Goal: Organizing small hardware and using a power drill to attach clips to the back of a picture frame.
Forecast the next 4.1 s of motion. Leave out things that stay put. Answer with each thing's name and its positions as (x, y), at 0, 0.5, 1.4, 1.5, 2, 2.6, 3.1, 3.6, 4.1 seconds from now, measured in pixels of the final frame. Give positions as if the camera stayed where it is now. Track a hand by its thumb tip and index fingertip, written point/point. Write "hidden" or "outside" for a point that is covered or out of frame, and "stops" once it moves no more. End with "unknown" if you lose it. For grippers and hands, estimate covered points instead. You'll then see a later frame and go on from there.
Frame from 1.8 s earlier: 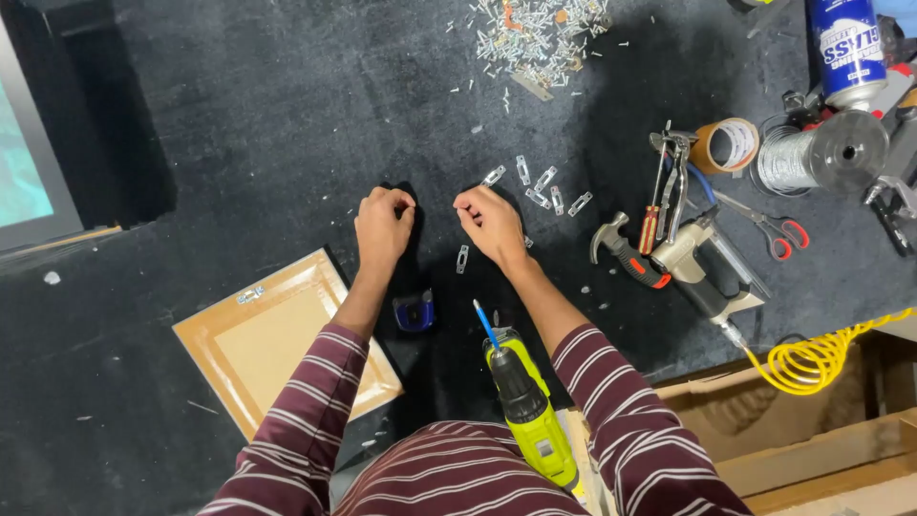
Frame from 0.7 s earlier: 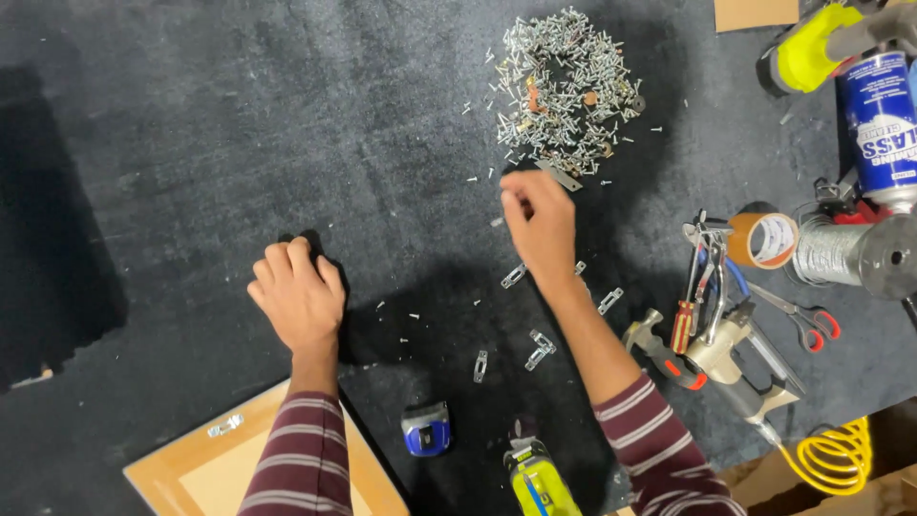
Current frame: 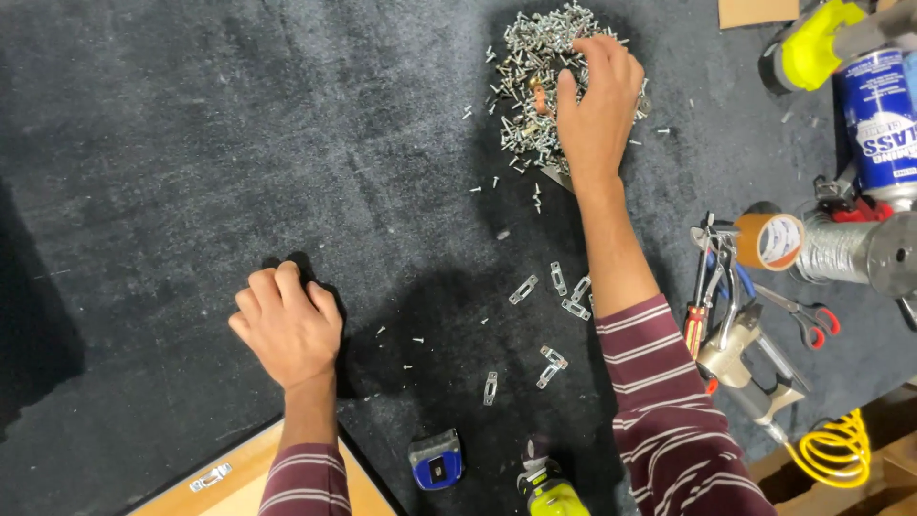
right hand: (571, 74)/(574, 48) (549, 124)/(551, 101) (537, 61)/(529, 59) (545, 60)/(541, 50) (601, 148)/(597, 130) (559, 143)/(550, 127) (558, 138)/(559, 115) (557, 133)/(554, 131) (559, 123)/(555, 128)

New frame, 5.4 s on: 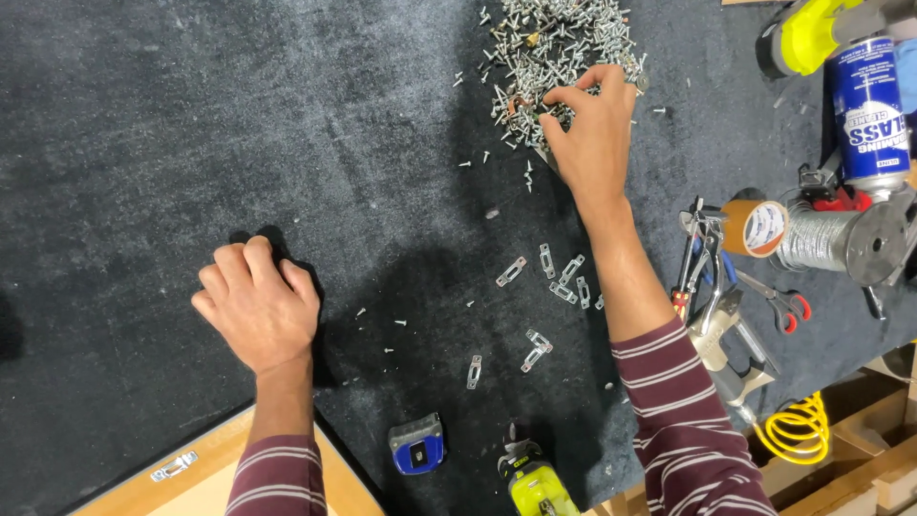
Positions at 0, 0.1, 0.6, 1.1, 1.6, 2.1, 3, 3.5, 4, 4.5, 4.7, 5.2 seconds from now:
small silver screw: hidden hidden (555, 104) (417, 311) stops
right hand: (548, 113)/(547, 106) (541, 110)/(547, 106) (554, 104)/(553, 102) (410, 307)/(414, 306) (579, 157)/(577, 142) (561, 152)/(554, 138) (569, 171)/(565, 155) (525, 142)/(520, 138) (541, 140)/(535, 122) (546, 134)/(551, 118) (538, 135)/(532, 129) (553, 133)/(548, 122)

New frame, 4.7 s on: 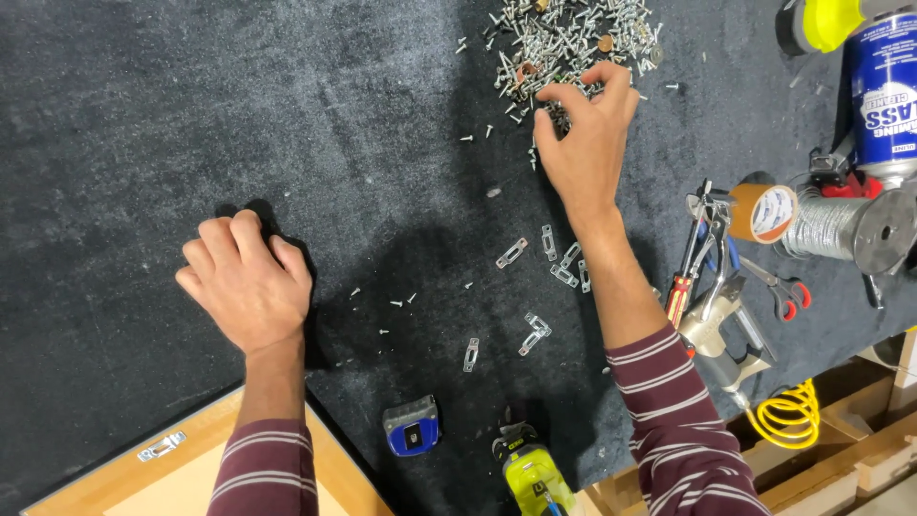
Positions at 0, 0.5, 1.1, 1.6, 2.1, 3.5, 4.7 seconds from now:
small silver screw: hidden hidden hidden (538, 98) (548, 129) (416, 309) (416, 309)
right hand: (543, 110)/(538, 102) (560, 108)/(554, 96) (541, 89)/(542, 90) (541, 101)/(539, 96) (547, 133)/(550, 133) (644, 109)/(641, 100) (618, 108)/(617, 94)

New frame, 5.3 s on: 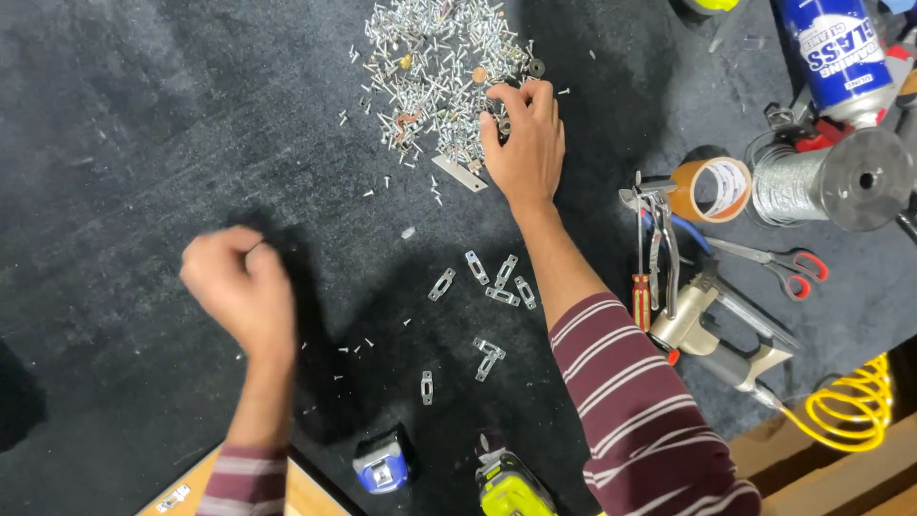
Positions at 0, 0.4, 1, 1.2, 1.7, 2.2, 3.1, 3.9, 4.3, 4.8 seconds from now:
small silver screw: hidden hidden hidden hidden hidden hidden (455, 90) (352, 358) stops
left hand: (257, 258)/(269, 258) (458, 104)/(477, 79) (451, 130)/(442, 84) (445, 104)/(445, 84) (400, 85)/(432, 45) (429, 81)/(432, 65) (456, 83)/(462, 92) (372, 242)/(382, 243) (436, 45)/(448, 44) (446, 33)/(447, 55)

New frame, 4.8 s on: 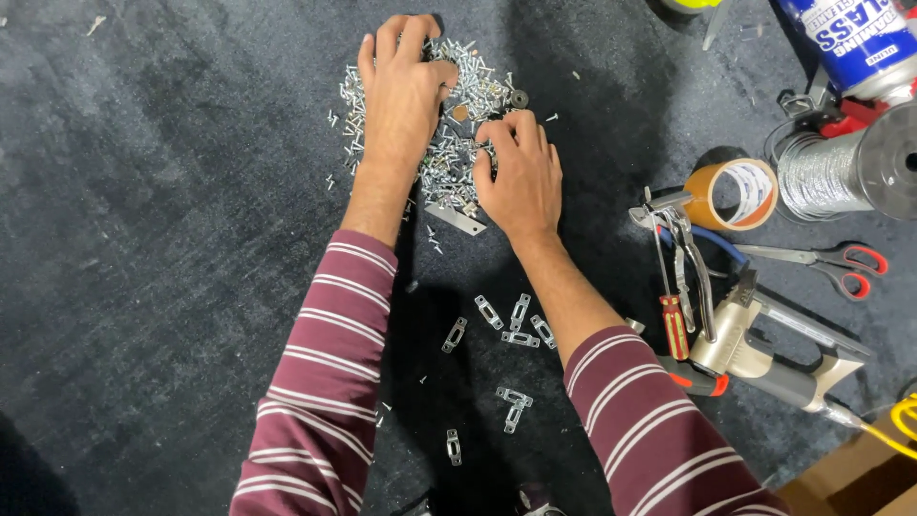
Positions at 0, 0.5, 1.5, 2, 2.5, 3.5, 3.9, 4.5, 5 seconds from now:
small silver screw: hidden (469, 125) (368, 466) stops
left hand: (430, 81)/(433, 103) (469, 120)/(478, 127) (390, 421)/(381, 436) (432, 91)/(446, 96) (440, 124)/(440, 92) (441, 179)/(433, 128) (361, 108)/(374, 89) (332, 100)/(344, 72) (362, 116)/(376, 91)

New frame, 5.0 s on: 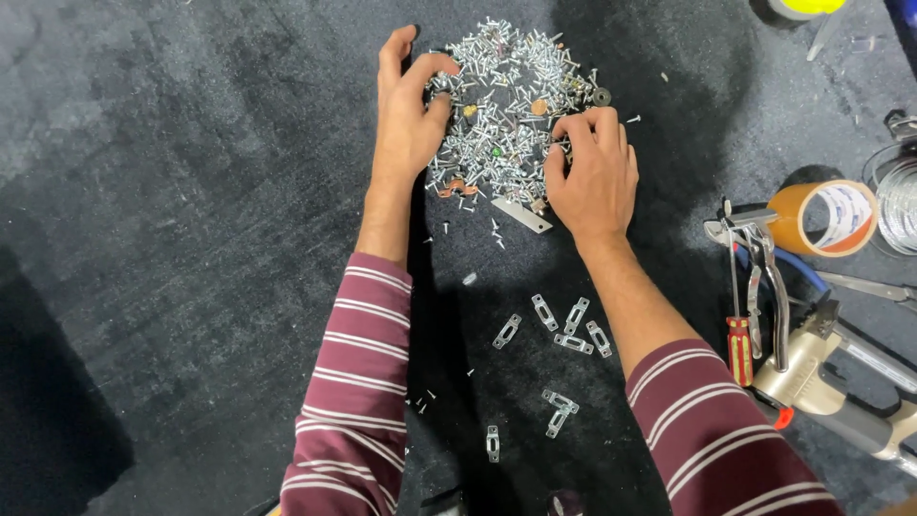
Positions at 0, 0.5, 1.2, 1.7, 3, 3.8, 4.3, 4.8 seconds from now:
small silver screw: hidden hidden (448, 94) (403, 79) (414, 337) hidden hidden hidden
left hand: (437, 100)/(455, 76) (419, 104)/(443, 94) (445, 97)/(449, 95) (411, 82)/(417, 73) (418, 336)/(416, 346) (421, 116)/(423, 101) (417, 98)/(421, 105) (396, 444)/(400, 447)

